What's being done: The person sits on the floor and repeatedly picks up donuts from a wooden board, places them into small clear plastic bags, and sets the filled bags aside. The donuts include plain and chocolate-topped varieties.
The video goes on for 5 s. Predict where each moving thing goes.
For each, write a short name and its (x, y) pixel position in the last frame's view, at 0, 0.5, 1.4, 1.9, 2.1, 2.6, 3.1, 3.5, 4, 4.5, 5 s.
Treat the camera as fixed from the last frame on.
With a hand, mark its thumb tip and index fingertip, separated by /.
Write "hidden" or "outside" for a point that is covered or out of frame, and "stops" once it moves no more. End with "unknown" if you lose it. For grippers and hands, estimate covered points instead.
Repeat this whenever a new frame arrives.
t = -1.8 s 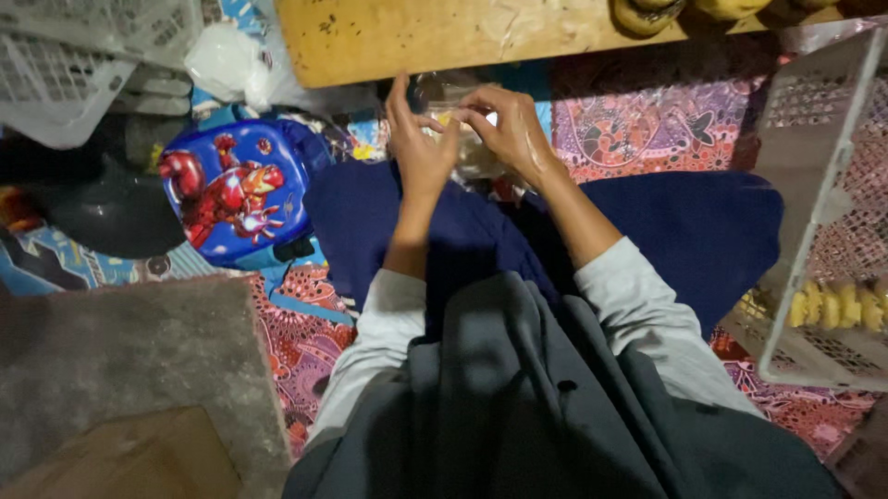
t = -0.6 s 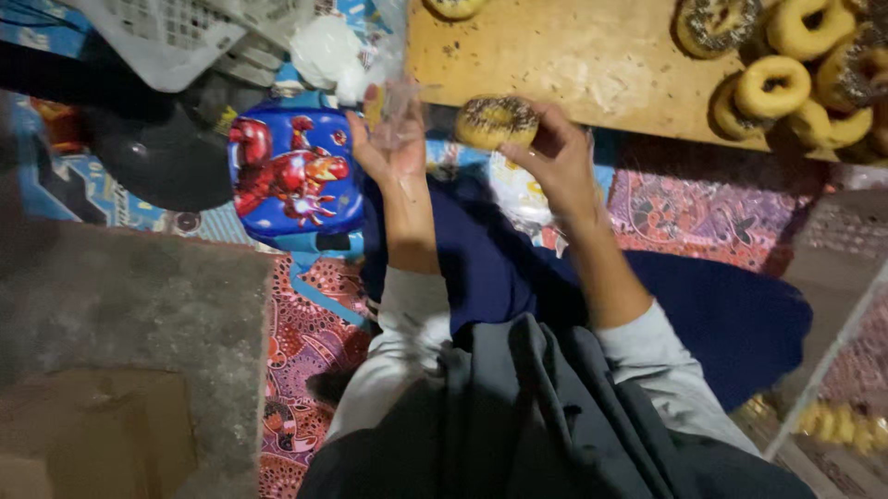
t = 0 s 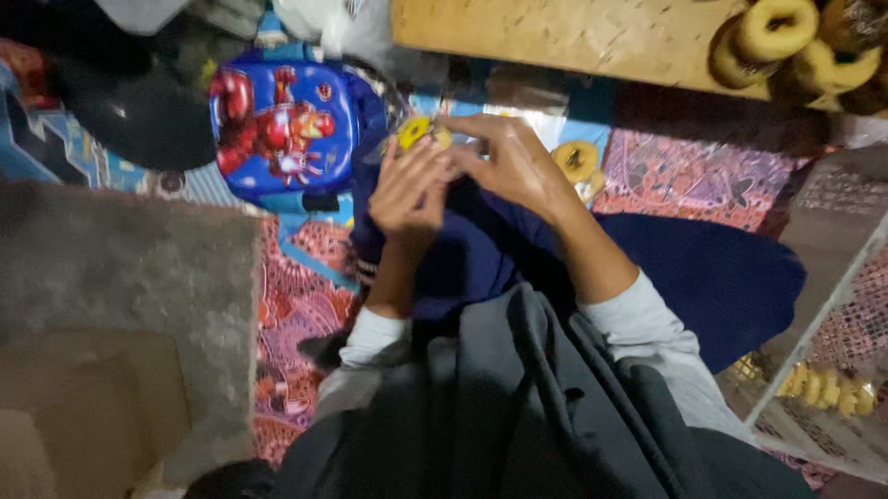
chocolate sprinkle donut: (427, 141) (400, 210) (417, 191) (535, 177) (585, 176) (572, 175) (870, 380) hidden hidden hidden hidden
clear plastic bag with yellow logo: (419, 134) (399, 205) (417, 188) (531, 179) (585, 176) (570, 174) (870, 380) hidden hidden hidden hidden
bagged donuts: (577, 166) (577, 166) (577, 166) (577, 166) (576, 173) (573, 186) (860, 390) hidden hidden hidden hidden
clear plastic bag with yellow logo: hidden hidden hidden hidden hidden hidden hidden hidden (558, 123) (551, 92) (441, 46)
left hand: (443, 174)/(435, 149) (390, 186)/(398, 174) (382, 189)/(389, 191) (499, 181)/(497, 186) (575, 152)/(561, 169) (572, 165)/(568, 159) (556, 128)/(545, 106) (523, 71)/(511, 60) (537, 98)/(529, 90) (525, 91)/(523, 83) (393, 46)/(380, 37)
right hand: (457, 154)/(450, 122) (407, 201)/(395, 177) (437, 171)/(431, 168) (537, 172)/(545, 162) (607, 163)/(610, 165) (581, 180)/(587, 181) (858, 383)/outside (845, 329)/(842, 323) (585, 116)/(598, 91) (573, 103)/(570, 83) (468, 10)/(475, 20)

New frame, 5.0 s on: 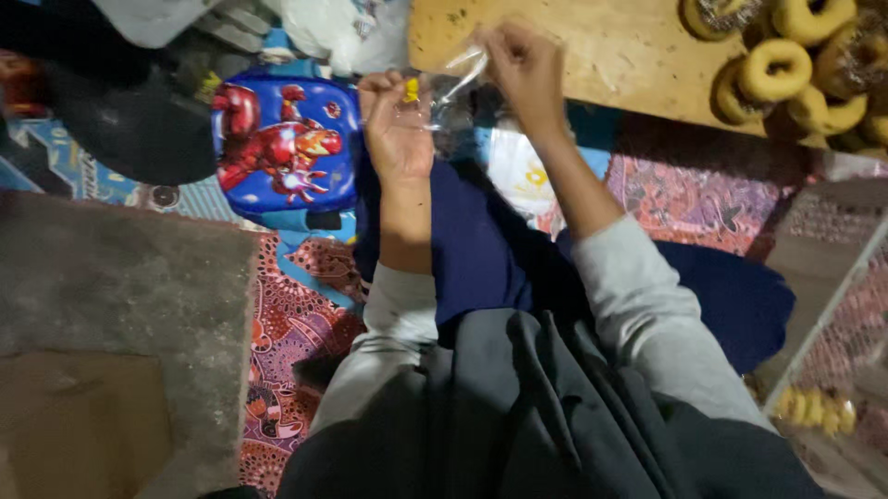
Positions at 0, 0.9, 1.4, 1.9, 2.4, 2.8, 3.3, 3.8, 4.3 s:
chocolate sprinkle donut: hidden (492, 117) (505, 130) (536, 97) (454, 235) (440, 242) (443, 239) (430, 202) (534, 187)
clear plastic bag with yellow logo: (444, 83) (448, 84) (494, 102) (525, 80) (451, 222) (437, 235) (444, 225) (428, 200) (534, 187)
left hand: (398, 82)/(385, 73) (391, 59)/(407, 38) (447, 52)/(462, 15) (521, 145)/(494, 99) (423, 203)/(433, 196) (426, 209)/(433, 203) (395, 217)/(393, 198) (399, 218)/(408, 223) (524, 192)/(518, 190)
right hand: (471, 53)/(477, 61) (486, 147)/(514, 90) (514, 151)/(533, 95) (533, 135)/(558, 76) (465, 202)/(466, 192) (438, 221)/(428, 198) (451, 225)/(442, 201) (468, 200)/(453, 193) (556, 177)/(561, 167)

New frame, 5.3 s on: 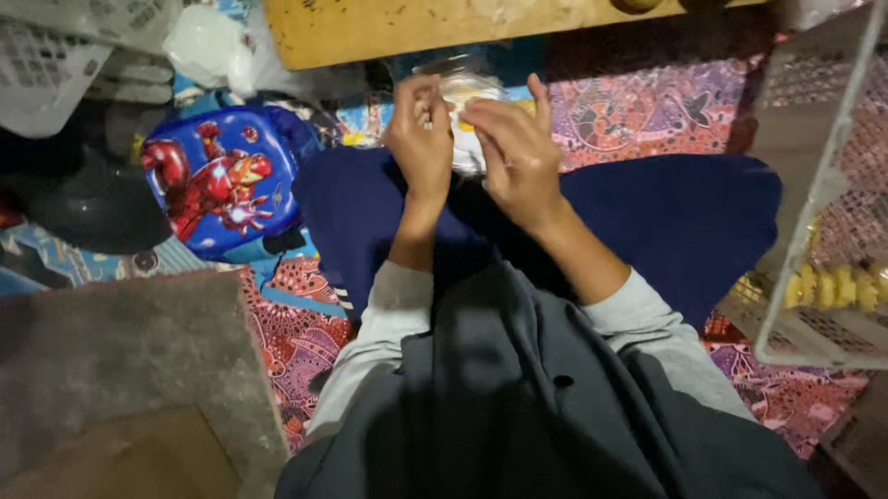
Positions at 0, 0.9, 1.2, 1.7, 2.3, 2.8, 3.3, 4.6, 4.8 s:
chocolate sprinkle donut: hidden hidden (447, 58) (420, 65) (336, 263) (328, 234) (330, 215) (539, 108) (539, 108)
clear plastic bag with yellow logo: (458, 100) (383, 31) (361, 22) (399, 53) (337, 243) (326, 221) (330, 211) (539, 108) (539, 108)
stack of clear plastic bags: (469, 139) (469, 139) (469, 139) (469, 139) (469, 139) (469, 139) (469, 139) (457, 123) (455, 120)
left hand: (443, 89)/(435, 77) (330, 22)/(369, 5) (304, 27)/outside (449, 138)/(383, 75) (316, 220)/(325, 206) (314, 231)/(306, 213) (309, 226)/(323, 222) (442, 116)/(443, 105) (409, 102)/(400, 81)

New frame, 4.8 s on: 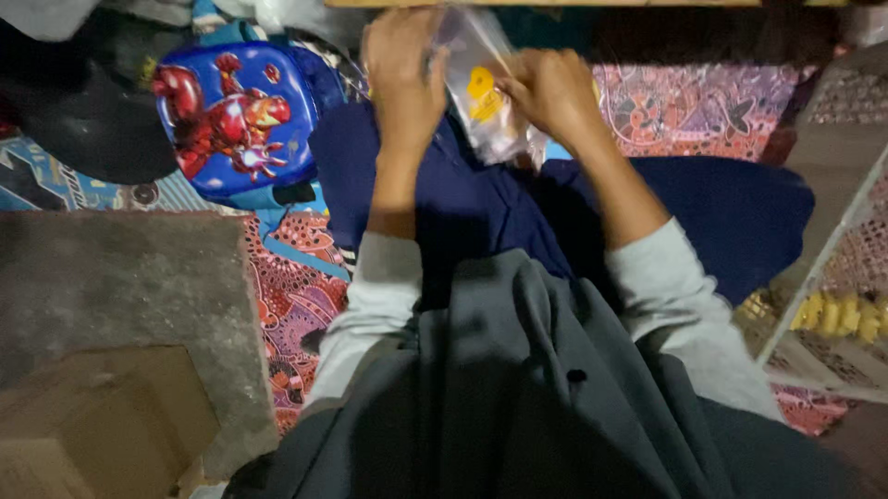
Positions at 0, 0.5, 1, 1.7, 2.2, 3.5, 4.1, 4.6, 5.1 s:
chocolate sprinkle donut: (565, 93) (565, 93) (565, 93) (565, 93) (565, 93) (565, 93) (565, 93) (565, 93) (548, 105)
clear plastic bag with yellow logo: (565, 93) (565, 93) (565, 93) (565, 93) (565, 93) (565, 93) (565, 93) (565, 93) (548, 105)
chocolate sprinkle donut: hidden hidden hidden hidden outside (318, 252) (332, 215) (329, 181) (543, 102)
clear plastic bag with yellow logo: hidden hidden (484, 50) (593, 1) outside (360, 195) (366, 176) (349, 161) (541, 103)
stack of clear plastic bags: (483, 89) (482, 97) (483, 111) stops
left hand: (440, 62)/(434, 37) (466, 61)/(473, 48) (407, 68)/(383, 43) (569, 64)/(547, 6) outside (334, 181)/(345, 171) (331, 198)/(317, 179) (324, 186)/(333, 190) (510, 105)/(498, 100)
right hand: (496, 84)/(505, 67) (489, 126)/(509, 97) (494, 58)/(497, 54) (568, 73)/(584, 22) outside (358, 214)/(369, 203) (395, 191)/(383, 158) (392, 152)/(393, 156) (548, 103)/(545, 100)

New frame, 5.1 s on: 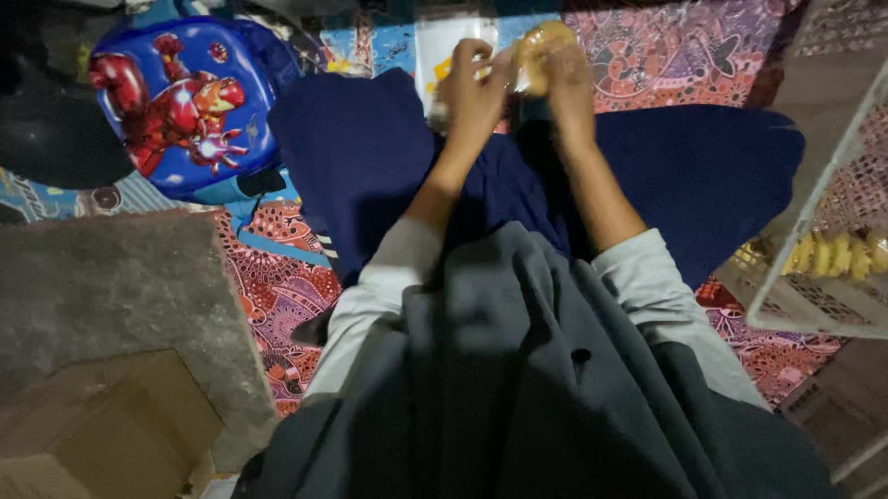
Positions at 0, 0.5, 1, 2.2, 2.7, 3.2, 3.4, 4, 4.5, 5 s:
chocolate sprinkle donut: (531, 76) (526, 85) (734, 142) hidden hidden hidden hidden hidden hidden hidden
clear plastic bag with yellow logo: (531, 76) (526, 85) (734, 142) hidden hidden hidden hidden hidden hidden hidden
chocolate sprinkle donut: (540, 63) (527, 74) (756, 116) hidden hidden hidden hidden hidden hidden hidden
clear plastic bag with yellow logo: (540, 63) (527, 74) (756, 116) hidden hidden hidden hidden hidden hidden hidden
chocolate sprinkle donut: (538, 58) (528, 62) (778, 91) hidden hidden hidden hidden hidden hidden hidden
clear plastic bag with yellow logo: (536, 58) (528, 62) (778, 91) hidden hidden hidden hidden hidden hidden hidden
chocolate sprinkle donut: hidden hidden hidden hidden hidden outside outside outside (425, 91) (368, 203)
clear plastic bag with yellow logo: hidden hidden (486, 48) (557, 63) outside outside outside outside (411, 141) (359, 189)
left hand: (502, 63)/(488, 58) (520, 63)/(505, 53) (487, 29)/(484, 6) (558, 38)/outside (592, 32)/outside outside outside (536, 32)/outside (412, 177)/(396, 160) (327, 171)/(331, 159)
right hand: (543, 57)/(539, 55) (539, 58)/(550, 53) (756, 141)/(759, 126) (584, 53)/(583, 34) (594, 47)/outside outside outside outside (395, 151)/(385, 140) (352, 176)/(348, 163)

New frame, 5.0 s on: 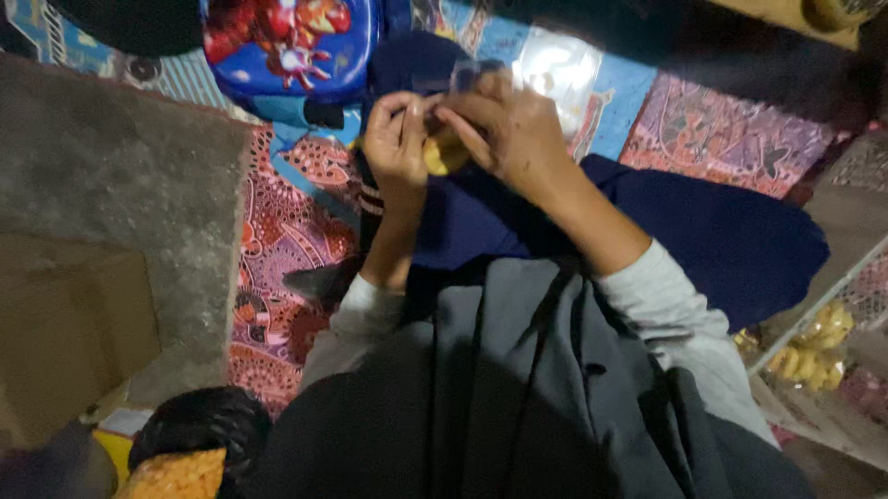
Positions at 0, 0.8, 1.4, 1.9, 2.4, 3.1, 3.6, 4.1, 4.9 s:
chocolate sprinkle donut: (444, 150) (435, 123) (449, 124) (478, 107) (630, 105) hidden hidden (715, 81) hidden
clear plastic bag with yellow logo: (444, 132) (435, 107) (445, 112) (479, 104) (630, 105) hidden hidden (715, 81) hidden
chocolate sprinkle donut: hidden hidden hidden hidden hidden hidden hidden outside (644, 12)
clear plastic bag with yellow logo: hidden hidden hidden hidden hidden (615, 37) outside outside outside
left hand: (417, 104)/(423, 95) (416, 111)/(397, 79) (404, 108)/(416, 105) (453, 121)/(452, 127) (549, 59)/(566, 31) (609, 20)/outside (661, 7)/outside outside (642, 109)/(644, 25)
right hand: (451, 113)/(453, 100) (461, 138)/(452, 126) (475, 85)/(474, 90) (508, 118)/(519, 102) (656, 65)/(680, 54) (668, 35)/(695, 4) (672, 63)/(696, 30) (765, 44)/outside (655, 54)/outside

